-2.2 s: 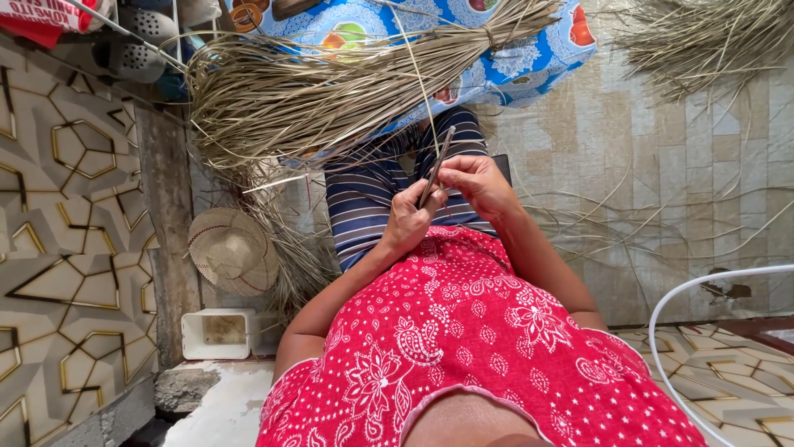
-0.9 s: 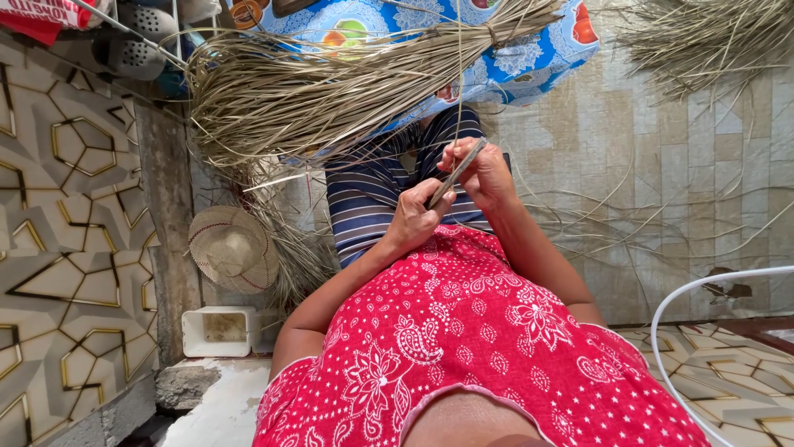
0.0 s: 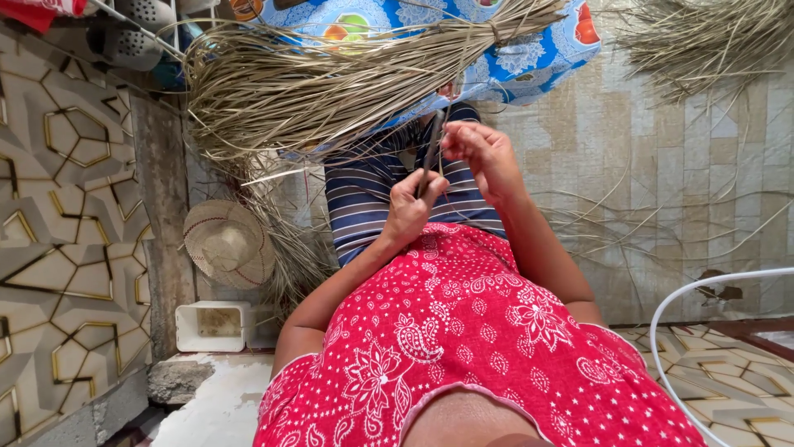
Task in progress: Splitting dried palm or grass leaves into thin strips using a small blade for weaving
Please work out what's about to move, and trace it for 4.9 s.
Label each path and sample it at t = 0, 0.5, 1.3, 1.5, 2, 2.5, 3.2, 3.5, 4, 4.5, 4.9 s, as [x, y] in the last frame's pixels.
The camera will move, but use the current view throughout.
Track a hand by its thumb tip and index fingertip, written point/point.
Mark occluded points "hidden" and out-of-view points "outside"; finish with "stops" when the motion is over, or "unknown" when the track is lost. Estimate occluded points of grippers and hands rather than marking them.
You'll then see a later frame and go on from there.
small metal knife: [431, 154] [400, 130] [331, 112] [348, 104] [387, 106] [396, 105] [376, 90] [383, 82] [372, 82] [395, 102] [404, 126]
single dried leaf strip: [443, 143] [411, 102] [348, 112] [364, 105] [409, 101] [414, 98] [412, 87] [409, 78] [406, 83] stops
left hand: [445, 181]/[446, 187] [426, 162]/[432, 156] [372, 137]/[379, 136] [379, 137]/[386, 137] [403, 156]/[409, 159] [404, 149]/[408, 149] [400, 135]/[406, 138] [405, 126]/[405, 133] [398, 130]/[400, 138] [404, 134]/[410, 135] [411, 154]/[414, 156]
right hand: [461, 132]/[450, 130] [432, 179]/[433, 178] [403, 195]/[406, 198] [409, 182]/[408, 184] [417, 124]/[414, 127] [409, 139]/[416, 140] [410, 110]/[414, 112] [403, 118]/[410, 123] [400, 120]/[406, 123] [410, 113]/[414, 117] [409, 106]/[411, 110]

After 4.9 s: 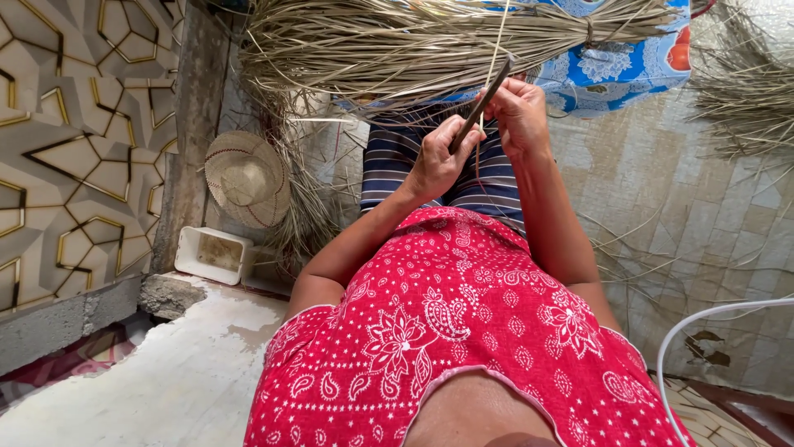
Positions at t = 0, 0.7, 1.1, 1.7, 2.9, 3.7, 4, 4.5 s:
small metal knife: [481, 106] [436, 68] [393, 51] [464, 126] [491, 105] [436, 96] [421, 95] [449, 76]
single dried leaf strip: [491, 68] [457, 77] [445, 103] [517, 89] [455, 136] [442, 132] [450, 131] [431, 123]
left hand: [479, 136]/[481, 140] [467, 106]/[467, 114] [431, 79]/[433, 88] [446, 148]/[450, 168] [470, 135]/[481, 136] [419, 113]/[446, 116] [406, 114]/[436, 117] [429, 111]/[441, 101]
right hand: [486, 89]/[488, 94] [479, 111]/[471, 116] [478, 143]/[474, 142] [526, 122]/[525, 118] [504, 155]/[502, 155] [536, 148]/[536, 149] [565, 141]/[563, 143] [539, 157]/[538, 125]

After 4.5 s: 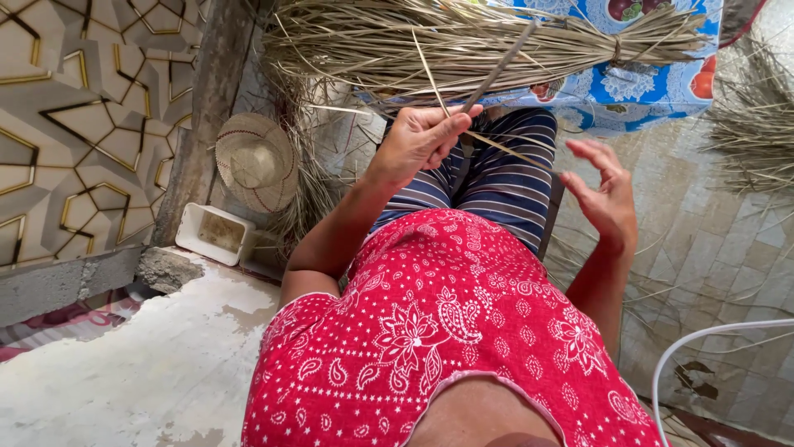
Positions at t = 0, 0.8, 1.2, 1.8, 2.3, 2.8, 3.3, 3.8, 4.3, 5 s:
small metal knife: [486, 84] [489, 90] [307, 17] [504, 94] [498, 95] [490, 86] [441, 65] [531, 134] [509, 120] [534, 128]
single dried leaf strip: [462, 128] [464, 128] [559, 122] [488, 81] [483, 77] [480, 100] [515, 100] [476, 86] [555, 84] [475, 77]
left hand: [462, 115]/[474, 108] [467, 111]/[480, 113] [305, 22]/[357, 12] [507, 154]/[505, 151] [498, 155]/[500, 151] [492, 149]/[495, 145] [458, 119]/[462, 118] [513, 158]/[515, 158] [479, 144]/[487, 137] [505, 151]/[511, 135]
right hand: [560, 175]/[564, 143] [515, 174]/[516, 176] [564, 164]/[562, 159] [510, 163]/[510, 163] [507, 163]/[505, 166] [503, 165]/[500, 169] [540, 164]/[540, 167] [507, 166]/[505, 164] [556, 148]/[553, 145] [510, 174]/[507, 177]

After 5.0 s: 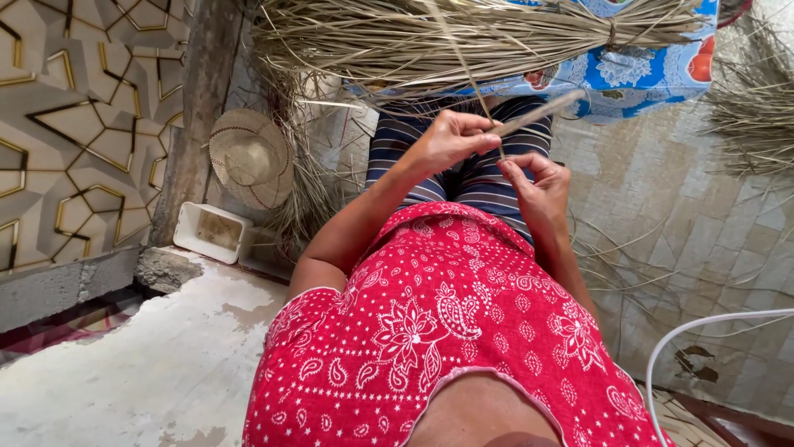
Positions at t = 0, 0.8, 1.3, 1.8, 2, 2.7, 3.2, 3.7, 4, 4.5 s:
small metal knife: [527, 119] [531, 139] [534, 151] [455, 61] [360, 25] [527, 173] [488, 109] [452, 92] [433, 84] [516, 160]
single dried leaf strip: [465, 68] [445, 66] [432, 65] [471, 124] [479, 199] [473, 144] [465, 128] [450, 171] [386, 218] [435, 98]
left hand: [498, 143]/[504, 127] [352, 1]/outside [495, 174]/[504, 153] [432, 73]/[433, 59] [355, 41]/[363, 29] [492, 198]/[506, 175] [458, 138]/[462, 122] [374, 54]/[372, 39] [422, 104]/[421, 87] [489, 186]/[493, 169]
right hand: [504, 167]/[501, 170] [560, 206]/[561, 207] [501, 171]/[502, 174] [511, 219]/[511, 224] [532, 236]/[534, 243] [496, 190]/[499, 193] [498, 203]/[499, 207] [537, 276]/[540, 285] [569, 272]/[560, 275] [489, 196]/[485, 193]

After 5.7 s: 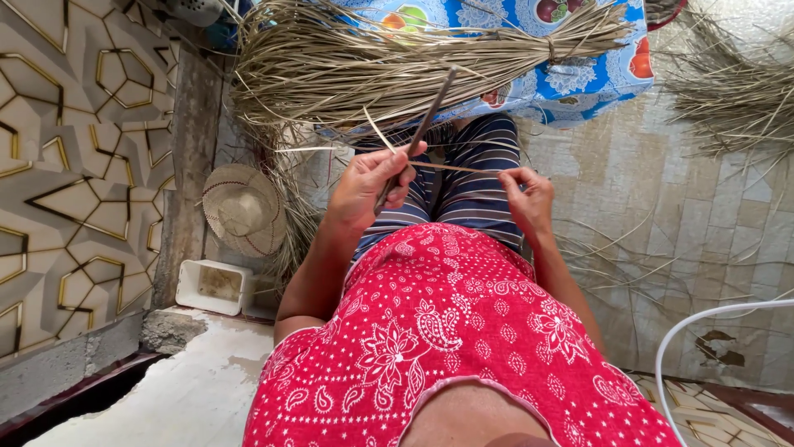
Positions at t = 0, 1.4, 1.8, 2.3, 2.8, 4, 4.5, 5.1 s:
small metal knife: [416, 140] hidden [450, 177] [474, 143] [376, 88] [453, 165] [470, 161] [377, 68]
single dried leaf strip: [422, 164] [434, 103] [446, 102] [404, 122] [403, 130] [373, 85] [314, 128] [389, 113]
left hand: [402, 152]/[418, 142] [379, 117]/[384, 95] [421, 193]/[425, 189] [457, 169]/[462, 165] [366, 105]/[382, 109] [428, 190]/[443, 168] [446, 188]/[452, 175] [366, 94]/[366, 89]
right hand: [501, 176]/[498, 176] [507, 176]/[502, 175] [494, 163]/[493, 150] [460, 190]/[458, 182] [495, 179]/[493, 174] [466, 172]/[465, 169] [453, 184]/[451, 187] [474, 190]/[474, 190]

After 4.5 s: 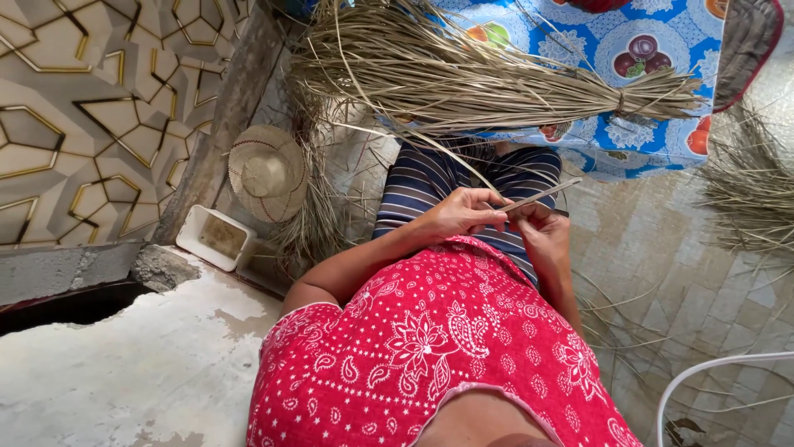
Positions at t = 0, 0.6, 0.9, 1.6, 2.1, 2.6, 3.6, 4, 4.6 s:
small metal knife: [533, 199] [475, 86] [441, 30] [496, 116] [538, 183] [362, 0] [518, 165] [525, 183] [534, 207]
single dried leaf strip: [397, 122] [472, 130] [489, 122] [534, 156] [420, 158] [578, 200] [502, 180] [466, 117] [441, 130]
left hand: [503, 217]/[510, 207] [457, 106]/[457, 101] [427, 55]/[429, 50] outside [506, 206]/[505, 199] [388, 5]/outside [508, 171]/[507, 185] outside/[368, 11] [497, 216]/[516, 201]
right hand: [509, 215]/[506, 217] [528, 227]/[527, 227] [596, 251]/[591, 252] [655, 279]/[648, 279] [522, 214]/[518, 211] [590, 221]/[589, 220] [531, 215]/[530, 217] [574, 229]/[574, 228] [522, 221]/[522, 222]

